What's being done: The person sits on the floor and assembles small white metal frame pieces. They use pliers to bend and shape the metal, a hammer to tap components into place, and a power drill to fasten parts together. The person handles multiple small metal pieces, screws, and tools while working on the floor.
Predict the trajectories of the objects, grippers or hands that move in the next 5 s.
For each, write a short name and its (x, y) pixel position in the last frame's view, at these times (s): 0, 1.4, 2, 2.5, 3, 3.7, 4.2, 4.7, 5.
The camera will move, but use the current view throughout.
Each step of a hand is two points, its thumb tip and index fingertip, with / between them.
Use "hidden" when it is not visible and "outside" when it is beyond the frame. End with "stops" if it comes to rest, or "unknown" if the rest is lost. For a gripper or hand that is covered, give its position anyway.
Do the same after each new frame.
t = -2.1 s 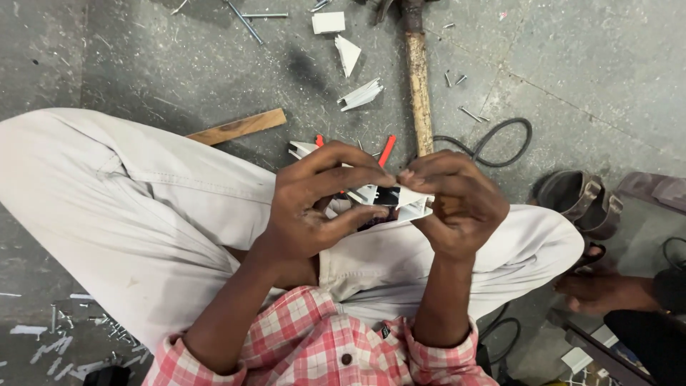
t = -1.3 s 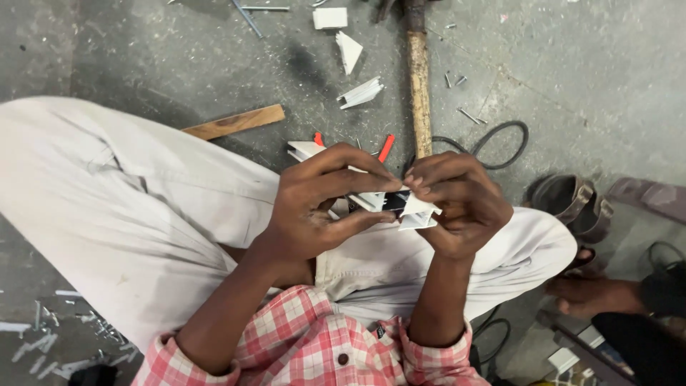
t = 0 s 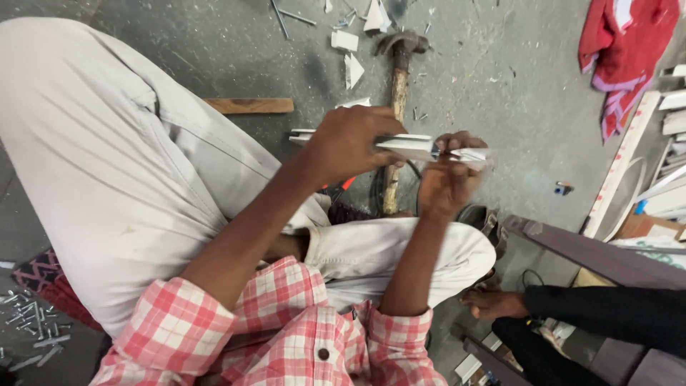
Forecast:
long white metal frame profile: (375, 144) (359, 110) (362, 114) (357, 112) (354, 127) (324, 112) outside outside outside
small white metal corner piece: (469, 158) (402, 104) (389, 115) (404, 119) (403, 134) (381, 130) (346, 121) (360, 110) (353, 111)
left hand: (400, 164)/(397, 135) (345, 136)/(341, 102) (353, 135)/(350, 99) (363, 127)/(365, 91) (360, 134)/(361, 101) (336, 109)/(332, 76) outside outside (288, 48)/(293, 21)
right hand: (453, 166)/(460, 140) (388, 114)/(422, 94) (380, 122)/(420, 95) (389, 132)/(405, 113) (386, 144)/(402, 127) (361, 130)/(385, 114) (351, 138)/(359, 124) (364, 123)/(367, 104) (364, 119)/(363, 104)

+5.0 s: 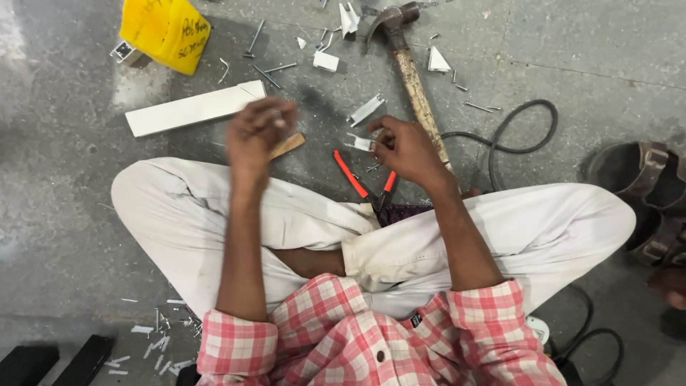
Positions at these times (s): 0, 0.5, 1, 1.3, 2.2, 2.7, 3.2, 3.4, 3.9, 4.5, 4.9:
small white metal corner piece: (361, 143) (343, 126) stops
blue corded power drill: hidden hidden (602, 249) (553, 214) (648, 371) outside (497, 291) (494, 293) (443, 293) (467, 279) (463, 269)
small metal screw: (279, 121) (340, 138) (321, 133) (347, 148) (476, 223) (287, 205) (355, 228) (355, 219) (309, 197) (368, 223) (264, 297)
left hand: (271, 124)/(268, 99) (339, 137)/(347, 125) (318, 136)/(324, 131) (328, 147)/(337, 134) (463, 232)/(473, 222) (284, 213)/(288, 200) (338, 230)/(344, 223) (332, 218)/(335, 213) (301, 198)/(313, 195) (354, 222)/(355, 207) (272, 299)/(259, 286)
right hand: (374, 148)/(369, 132) (349, 144)/(353, 126) (615, 243)/(638, 238) (537, 234)/(557, 224) outside outside/(660, 334) (530, 350)/(512, 258) (512, 342)/(497, 251) (497, 370)/(488, 291) (465, 328)/(447, 254) (473, 317)/(456, 236)

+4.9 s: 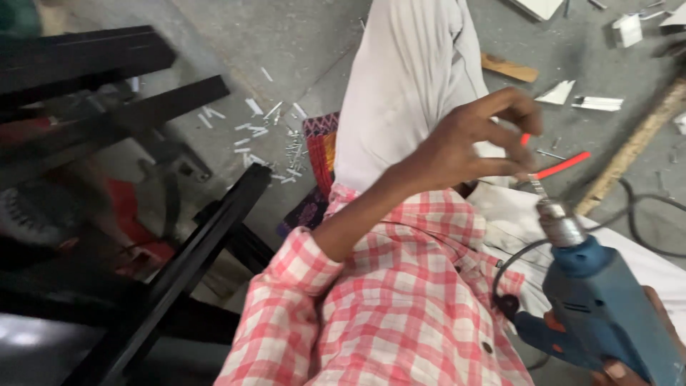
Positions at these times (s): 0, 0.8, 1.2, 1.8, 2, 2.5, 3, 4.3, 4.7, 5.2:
small white metal corner piece: (557, 93) (557, 93) (557, 93) (557, 93) (557, 93) (557, 93) (530, 115) (572, 147) (578, 145) (628, 139)
blue corded power drill: (606, 311) (569, 237) (605, 152) (605, 152) (605, 152) (605, 152) (580, 156) (619, 376) (607, 354) (604, 349)
left hand: (536, 181)/(539, 162) (474, 210)/(475, 208) (482, 205)/(479, 204) (407, 219)/(424, 211) (432, 211)/(440, 206) (512, 119)/(515, 100) (498, 117)/(516, 105) (528, 159)/(528, 147) (534, 155)/(533, 132) (584, 132)/(581, 133)
right hand: (593, 353)/(618, 281) (600, 346)/(659, 349) (509, 325)/(576, 356) (477, 334)/(510, 345) (487, 327)/(516, 330) (517, 360)/(537, 355) (581, 183)/(555, 150) outside/(608, 350) outside/(591, 328) outside/(585, 325)

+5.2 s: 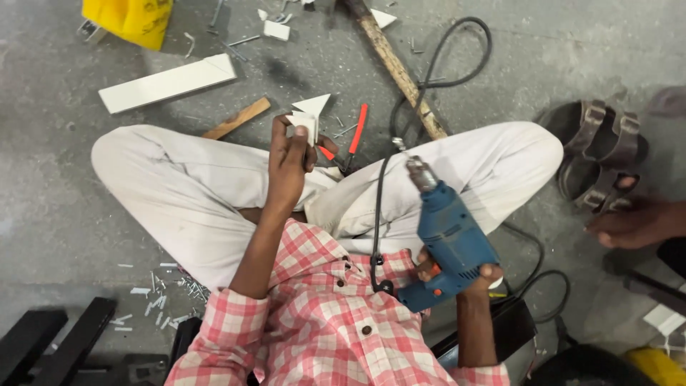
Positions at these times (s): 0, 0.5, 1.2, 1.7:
small white metal corner piece: (303, 127) (340, 130) (354, 123) (353, 127)
blue corded power drill: (454, 238) (432, 235) (426, 234) (418, 234)
left hand: (300, 122)/(305, 120) (341, 132)/(333, 117) (349, 129)/(346, 112) (345, 137)/(350, 115)
right hand: (489, 269)/(438, 228) (466, 265)/(418, 234) (460, 265)/(421, 235) (453, 263)/(427, 237)

